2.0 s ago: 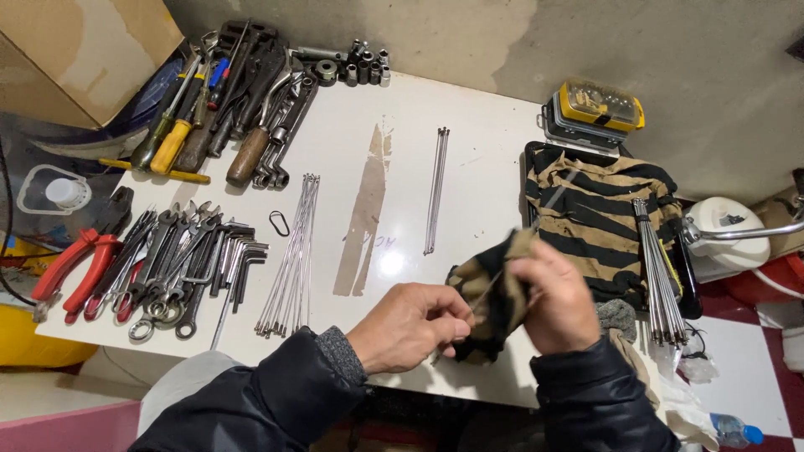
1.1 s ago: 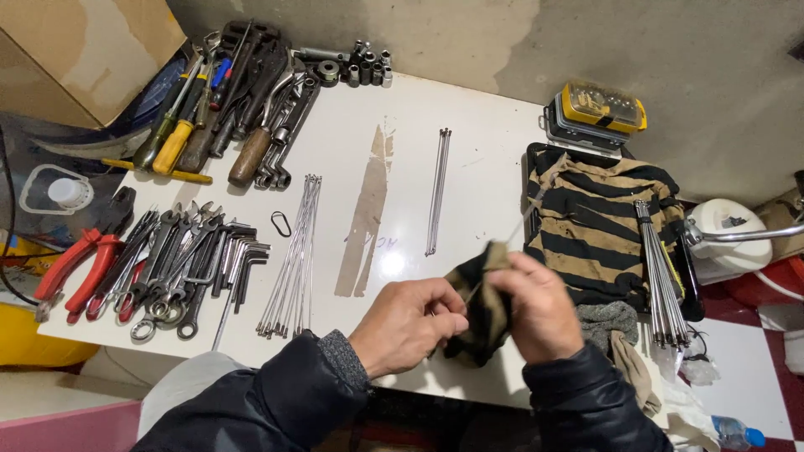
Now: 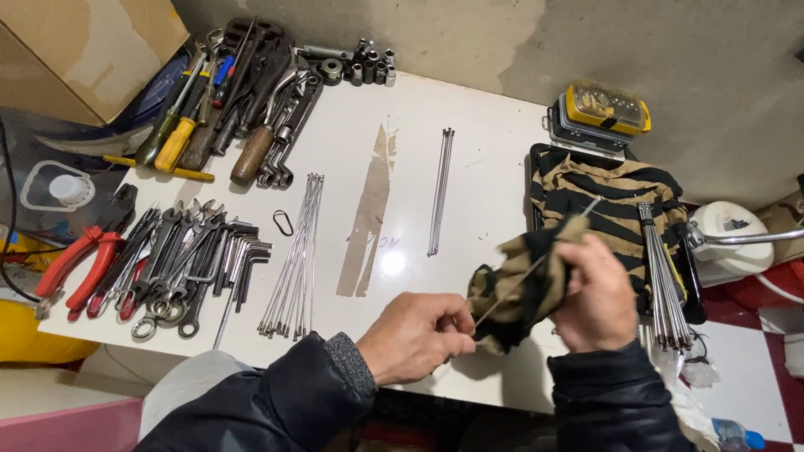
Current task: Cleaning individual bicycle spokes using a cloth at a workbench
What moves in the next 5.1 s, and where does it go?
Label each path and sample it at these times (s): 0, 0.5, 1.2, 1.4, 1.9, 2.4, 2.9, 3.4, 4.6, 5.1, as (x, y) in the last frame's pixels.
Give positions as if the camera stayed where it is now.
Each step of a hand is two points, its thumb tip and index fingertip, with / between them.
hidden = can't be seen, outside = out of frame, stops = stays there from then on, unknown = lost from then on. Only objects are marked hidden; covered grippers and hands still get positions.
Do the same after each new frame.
metal bicycle spoke: (518, 284) (515, 279) (492, 344) (518, 341) (512, 250) (514, 261) (518, 277) (520, 264) (535, 271) (535, 265)
black and tan striped rag: (520, 284) (511, 294) (474, 350) (485, 367) (476, 293) (485, 295) (527, 273) (501, 292) (522, 288) (522, 285)
left hand: (470, 347)/(466, 346) (474, 342)/(471, 344) (442, 270)/(456, 259) (444, 290)/(444, 284) (458, 291)/(467, 294) (461, 316)/(473, 313) (471, 330)/(469, 318) (469, 318)/(477, 315) (468, 325)/(476, 318) (464, 323)/(467, 311)
right hand: (564, 246)/(554, 238) (530, 262)/(517, 253) (478, 327)/(477, 329) (493, 316)/(484, 322) (502, 268)/(483, 256) (522, 262)/(509, 249) (572, 239)/(560, 235) (527, 249)/(521, 235) (572, 236)/(562, 226) (550, 241)/(547, 234)

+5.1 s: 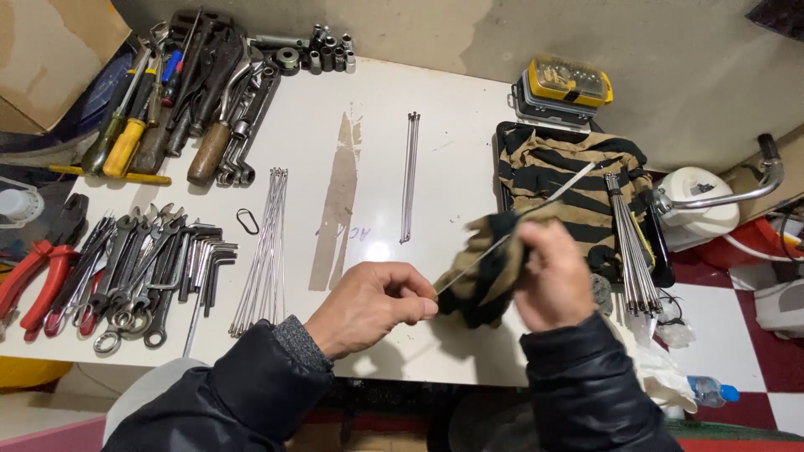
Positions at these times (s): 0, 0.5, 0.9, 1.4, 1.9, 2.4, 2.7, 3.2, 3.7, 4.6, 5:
metal bicycle spoke: (498, 245) (490, 252) (500, 256) (505, 218) (499, 255) (482, 235) (502, 264) (490, 217) (454, 288) (447, 325) (451, 340)
black and tan striped rag: (487, 266) (478, 272) (505, 258) (451, 291) (501, 257) (458, 281) (529, 247) (452, 286) (487, 262) (480, 259) (477, 259)
left hand: (431, 309)/(435, 297) (436, 313)/(441, 310) (432, 319)/(434, 308) (432, 297)/(429, 286) (426, 310)/(431, 313) (426, 304)/(427, 294) (433, 325)/(436, 328) (423, 297)/(441, 298) (443, 309)/(459, 302) (453, 341)/(440, 340) (456, 348)/(462, 357)
right hand: (511, 220)/(508, 213) (517, 222)/(518, 222) (557, 211)/(551, 209) (464, 261)/(466, 256) (541, 207)/(540, 210) (471, 239)/(488, 261) (580, 192)/(580, 199) (459, 258)/(457, 247) (506, 232)/(503, 228) (523, 222)/(516, 214) (520, 221)/(506, 212)

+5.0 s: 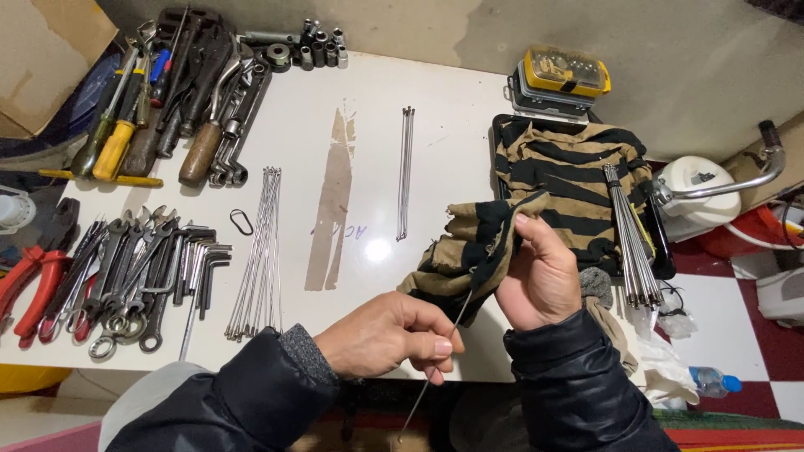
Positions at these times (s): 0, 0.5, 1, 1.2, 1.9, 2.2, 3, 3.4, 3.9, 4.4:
metal bicycle spoke: (447, 339) (441, 338) (440, 338) (436, 338) (439, 338) (434, 323) (429, 333) (435, 326) (426, 341) (437, 332)
left hand: (452, 347)/(459, 356) (456, 353)/(436, 348) (451, 339)/(467, 343) (452, 345)/(446, 345) (452, 332)/(459, 342) (450, 340)/(426, 333) (446, 335)/(426, 334) (452, 334)/(436, 331) (441, 327)/(464, 333) (458, 334)/(450, 332)
right hand: (516, 217)/(501, 208) (520, 217)/(512, 218) (522, 214)/(517, 219) (517, 217)/(507, 216) (520, 214)/(513, 213) (516, 216)/(504, 212) (509, 216)/(504, 217) (512, 209)/(511, 216) (506, 213)/(487, 209) (515, 215)/(508, 220)

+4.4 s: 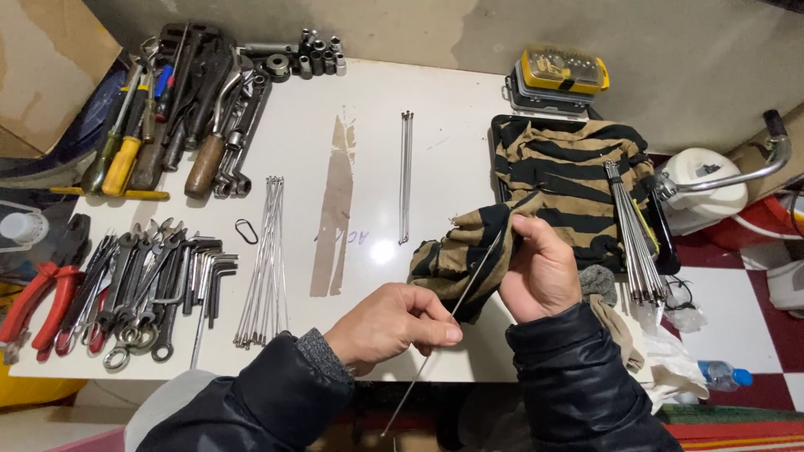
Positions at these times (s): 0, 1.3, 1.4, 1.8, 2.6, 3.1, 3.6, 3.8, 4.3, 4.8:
metal bicycle spoke: (440, 335) (447, 337) (452, 337) (441, 329) (445, 335) (444, 335) (435, 315) (442, 327) (441, 329) (454, 337)
left hand: (461, 336)/(452, 335) (465, 321)/(470, 328) (464, 322)/(479, 329) (468, 328)/(433, 324) (467, 324)/(454, 331) (466, 320)/(463, 330) (463, 315)/(429, 312) (466, 318)/(447, 321) (463, 322)/(453, 328) (461, 321)/(469, 323)
right hand: (514, 218)/(508, 222) (508, 212)/(500, 211) (512, 213)/(509, 214) (504, 214)/(500, 215) (516, 216)/(503, 211) (518, 215)/(512, 212) (503, 216)/(496, 219) (511, 214)/(492, 208) stops

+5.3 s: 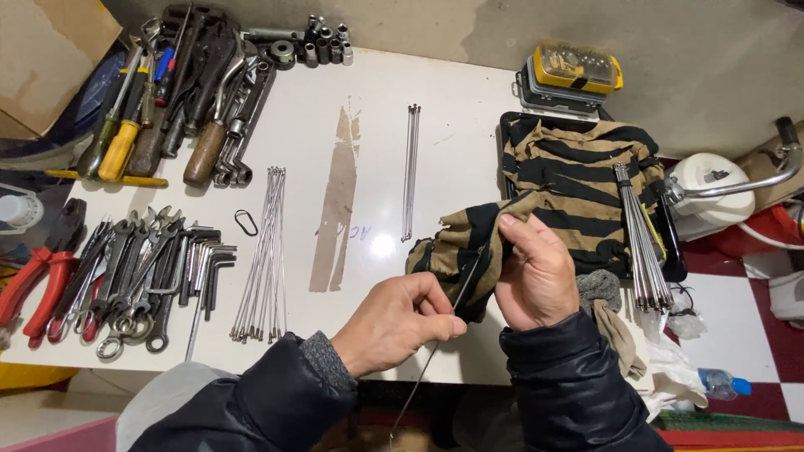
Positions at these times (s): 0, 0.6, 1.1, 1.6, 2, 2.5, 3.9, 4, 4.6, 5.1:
metal bicycle spoke: (442, 336) (451, 339) (444, 339) (438, 340) (444, 340) (444, 344) (425, 299) (421, 299) (409, 268) (405, 270)
black and tan striped rag: (465, 255) (466, 255) (464, 255) (464, 256) (465, 256) (462, 257) (469, 259) (471, 259) (477, 260) (471, 299)
left hand: (464, 328)/(442, 325) (466, 334)/(468, 339) (469, 328)/(461, 321) (467, 326)/(456, 325) (471, 323)/(454, 335) (467, 330)/(449, 333) (449, 293)/(444, 296) (442, 280)/(440, 285) (430, 263)/(426, 268) (426, 263)/(425, 266)
right hand: (506, 219)/(495, 217) (507, 220)/(499, 219) (507, 222)/(499, 207) (506, 222)/(499, 211) (504, 220)/(499, 217) (503, 223)/(505, 231) (498, 220)/(492, 201) (505, 221)/(499, 204) (523, 217)/(515, 210) (521, 233)/(514, 225)

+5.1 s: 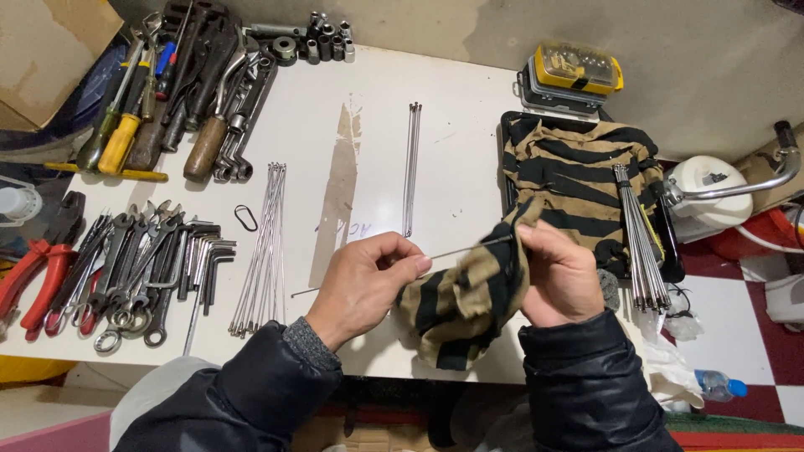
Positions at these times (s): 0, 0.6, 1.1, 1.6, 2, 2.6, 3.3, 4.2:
metal bicycle spoke: (404, 266) (377, 271) (351, 249) (351, 264) (342, 257) (344, 271) (352, 277) (376, 251)
black and tan striped rag: (470, 296) (469, 275) (462, 279) (460, 284) (466, 274) (455, 290) (455, 294) (467, 271)
left hand: (426, 260)/(424, 262) (411, 260)/(412, 269) (395, 253)/(391, 256) (399, 259)/(386, 273) (390, 251)/(379, 263) (395, 266)/(382, 280) (399, 265)/(387, 281) (377, 252)/(377, 260)
right hand: (520, 231)/(513, 223) (482, 245)/(466, 229) (470, 259)/(450, 245) (463, 263)/(452, 247) (491, 239)/(489, 227) (462, 263)/(451, 252) (469, 263)/(461, 246) (502, 225)/(508, 209)

